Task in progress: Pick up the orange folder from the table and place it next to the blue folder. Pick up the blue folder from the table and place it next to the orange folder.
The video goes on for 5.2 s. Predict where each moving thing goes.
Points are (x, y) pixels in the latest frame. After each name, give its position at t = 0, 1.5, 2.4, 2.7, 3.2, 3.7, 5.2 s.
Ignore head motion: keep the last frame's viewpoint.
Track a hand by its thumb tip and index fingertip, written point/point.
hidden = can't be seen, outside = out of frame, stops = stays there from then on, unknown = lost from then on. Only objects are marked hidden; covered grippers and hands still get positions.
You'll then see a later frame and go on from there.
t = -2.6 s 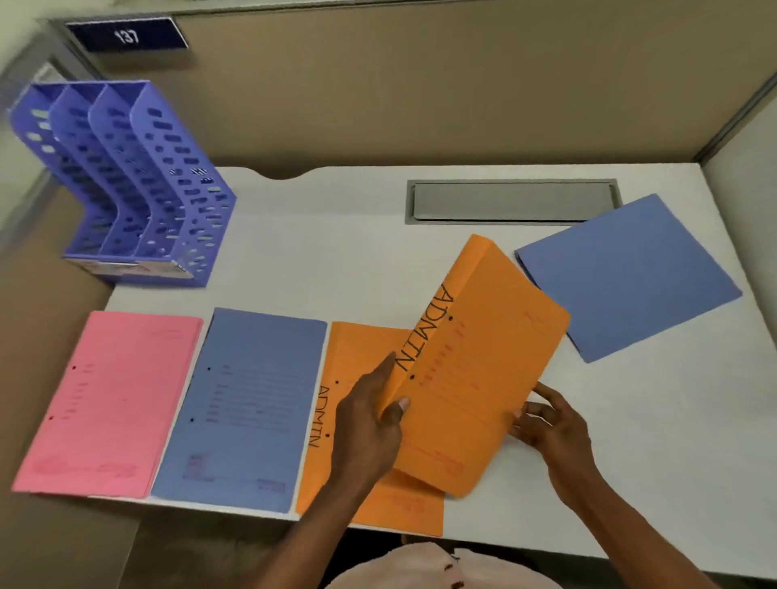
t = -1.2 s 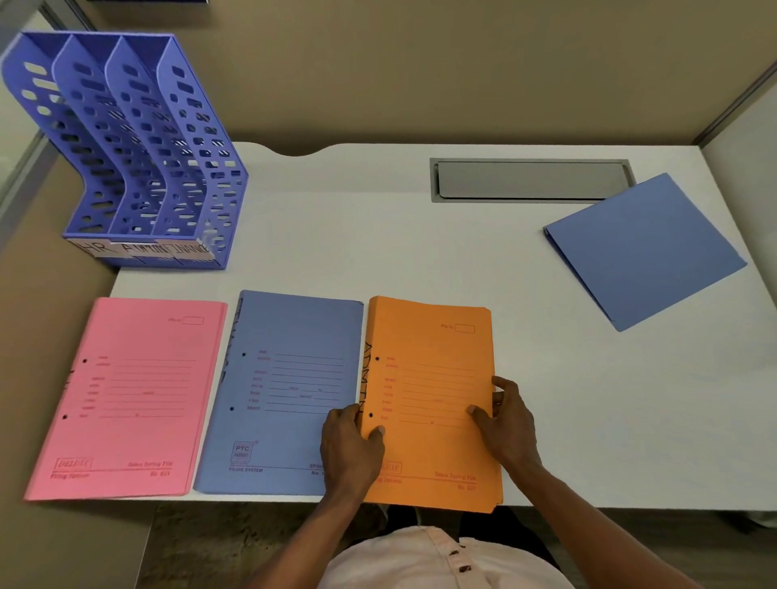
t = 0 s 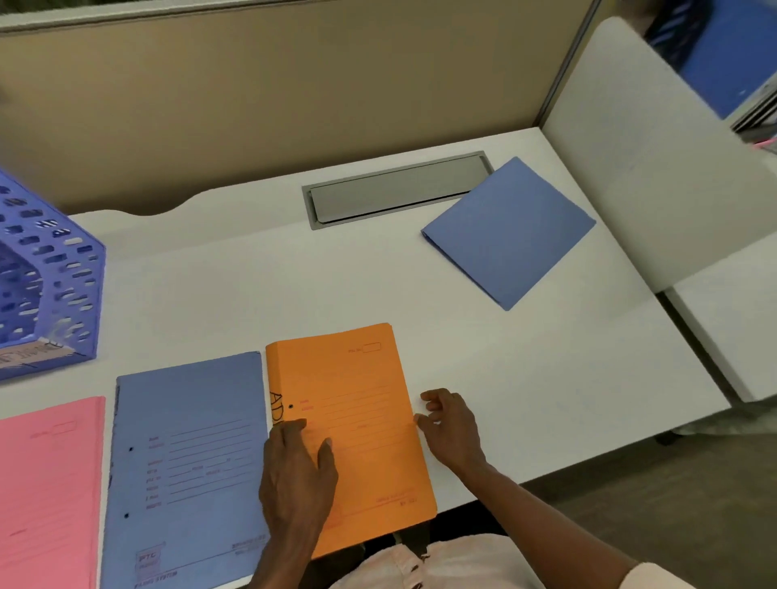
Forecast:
orange ADMIN folder: (350, 435) (398, 413) stops
blue FINANCE folder: (510, 231) (515, 230) (490, 261) (463, 247) (409, 373) (366, 407) (288, 437)
left hand: (328, 445)/(305, 428) (476, 228)/(452, 209) (438, 282)/(433, 265) (391, 296)/(390, 280) (301, 349)/(306, 316) (325, 429)/(268, 360) (218, 469)/(142, 429)
right hand: (417, 415)/(425, 397) (556, 255)/(554, 262) (549, 284)/(553, 273) (553, 250)/(541, 259) (480, 342)/(477, 325) (429, 400)/(431, 367) (361, 422)/(350, 373)

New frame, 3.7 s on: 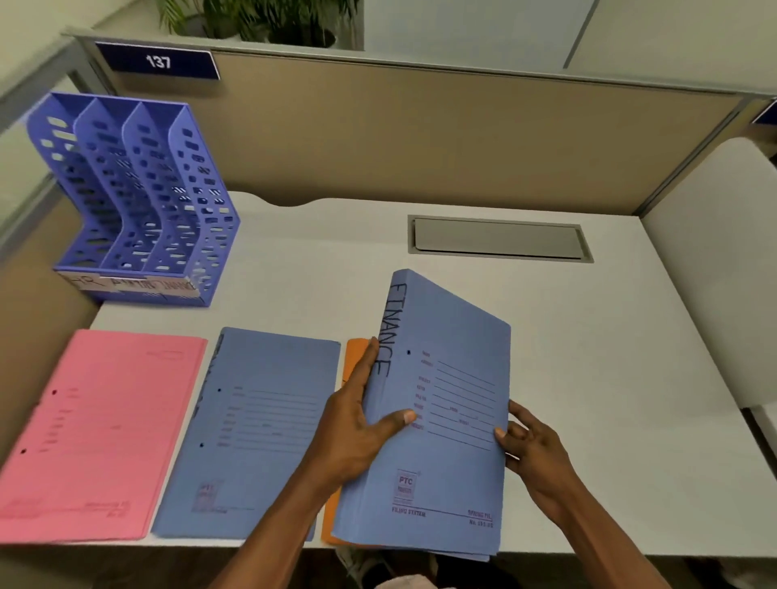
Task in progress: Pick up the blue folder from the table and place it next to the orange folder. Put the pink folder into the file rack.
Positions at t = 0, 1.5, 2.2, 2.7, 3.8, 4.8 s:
blue FINANCE folder: (433, 419) (359, 425) (246, 434) (250, 436) (250, 433) (262, 413)
pink HR folder: (103, 434) (103, 434) (103, 434) (103, 434) (103, 434) (145, 431)
left hand: (416, 417)/(380, 344) (315, 422)/(268, 367) (204, 424)/(190, 384) (211, 431)/(196, 395) (181, 457)/(172, 440) (62, 428)/(27, 422)
right hand: (495, 431)/(499, 403) (429, 430)/(428, 383) (300, 439)/(324, 409) (280, 446)/(326, 412) (244, 473)/(257, 447) (98, 437)/(149, 401)

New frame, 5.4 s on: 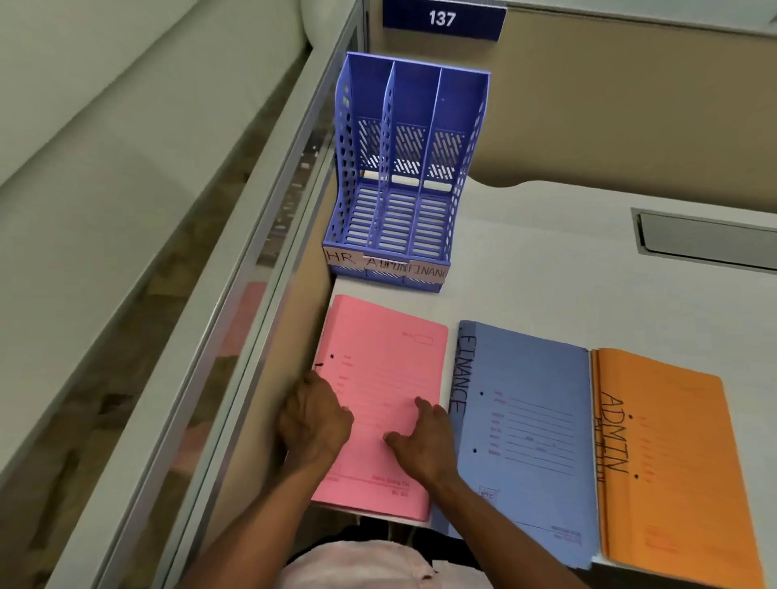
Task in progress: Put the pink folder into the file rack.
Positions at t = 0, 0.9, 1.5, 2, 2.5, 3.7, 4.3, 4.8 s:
pink HR folder: (379, 403) (409, 363) (401, 301) (342, 105) (345, 55) (331, 136) (331, 134) (369, 147)
left hand: (337, 405)/(323, 388) (385, 414)/(376, 366) (378, 412)/(349, 372) (304, 235)/(295, 222) (334, 156)/(324, 170) (342, 232)/(331, 232) (338, 228)/(329, 235) (344, 285)/(329, 300)
right hand: (391, 426)/(420, 395) (427, 376)/(441, 371) (435, 287)/(448, 257) outside/(378, 33) outside (329, 41)/(350, 67) (334, 91)/(351, 103) (418, 292)/(430, 283)

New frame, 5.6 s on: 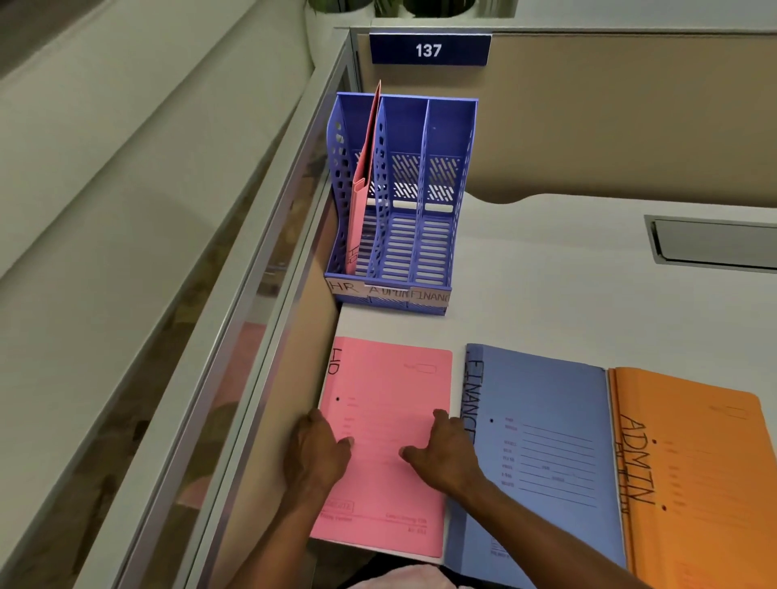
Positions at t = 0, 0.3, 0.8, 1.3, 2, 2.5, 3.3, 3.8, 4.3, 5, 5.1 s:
pink HR folder: (382, 443) (381, 445) (411, 425) (427, 404) (395, 329) (361, 190) (324, 122) (335, 125) (336, 149) (349, 173) (343, 173)
left hand: (350, 435)/(321, 420) (352, 435)/(322, 427) (384, 449)/(374, 408) (403, 459)/(396, 419) (351, 436)/(337, 407) (341, 318)/(317, 301) (333, 216)/(321, 222) (342, 218)/(326, 213) (341, 241)/(324, 234) (356, 247)/(343, 252) (352, 246)/(339, 254)
right hand: (400, 444)/(433, 412) (400, 452)/(429, 420) (429, 400)/(438, 407) (463, 363)/(438, 368) (462, 256)/(441, 274) (418, 80)/(386, 142) outside/(328, 52) outside/(348, 40) (329, 37)/(339, 63) (342, 107)/(361, 123) (333, 115)/(357, 136)

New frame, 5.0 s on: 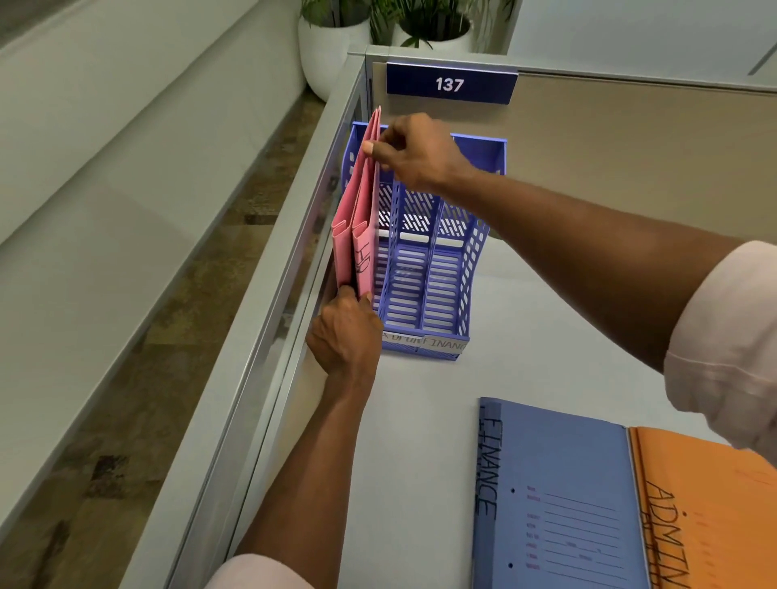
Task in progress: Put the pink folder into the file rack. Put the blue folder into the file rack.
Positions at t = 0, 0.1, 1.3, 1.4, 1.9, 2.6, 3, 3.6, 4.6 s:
blue FINANCE folder: (561, 500) (561, 500) (561, 500) (571, 551) (578, 556) (635, 574) (638, 569) (579, 462) (405, 257)
pink HR folder: (367, 219) (360, 218) (388, 236) stops
left hand: (370, 298)/(354, 304) (365, 298)/(350, 306) (493, 488)/(469, 500) (503, 501)/(473, 510) (519, 549)/(485, 534) outside/(606, 579) outside outside/(556, 549) (424, 420)/(369, 399)
right hand: (363, 148)/(381, 164) (354, 157)/(377, 178) (582, 516)/(592, 507) (597, 531)/(614, 515) (587, 568)/(611, 533) (636, 552)/(642, 535) (655, 530)/(648, 519) (603, 438)/(587, 428) (455, 162)/(442, 168)

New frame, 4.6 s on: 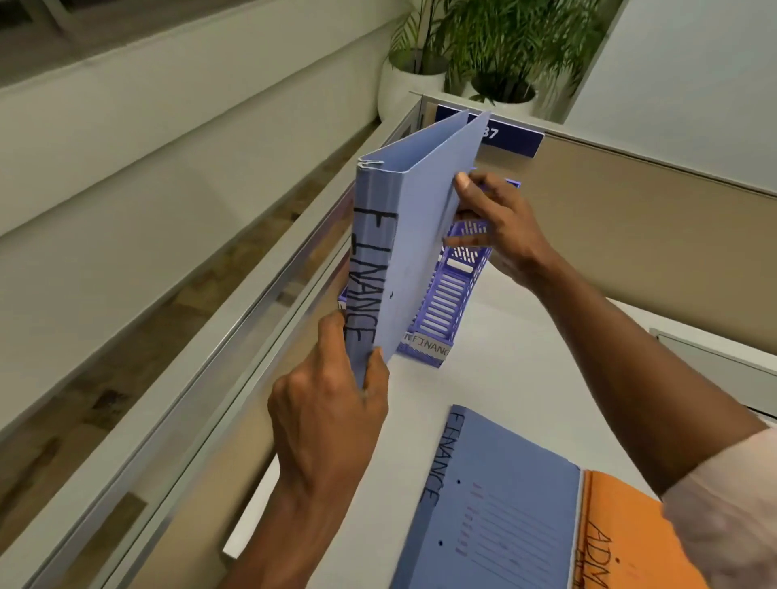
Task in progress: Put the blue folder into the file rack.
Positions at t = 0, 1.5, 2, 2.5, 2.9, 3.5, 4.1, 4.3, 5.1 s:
blue FINANCE folder: (407, 243) (422, 203) (407, 226) (408, 225) (417, 234) stops
blue FINANCE folder: (498, 510) (498, 510) (498, 510) (498, 510) (498, 510) (498, 543) (506, 556) (520, 559) (584, 507)
left hand: (384, 353)/(348, 326) (413, 281)/(380, 260) (405, 267)/(370, 272) (404, 268)/(374, 283) (387, 347)/(367, 350) (452, 530)/(416, 506) (461, 539)/(423, 500) (478, 540)/(449, 505) outside/(521, 521)
right hand: (457, 176)/(451, 183) (458, 106)/(469, 126) (432, 142)/(457, 146) (418, 232)/(431, 200) (466, 453)/(467, 438) (520, 561)/(547, 541) (519, 576)/(547, 551) (523, 583)/(549, 557) (553, 502)/(530, 499)

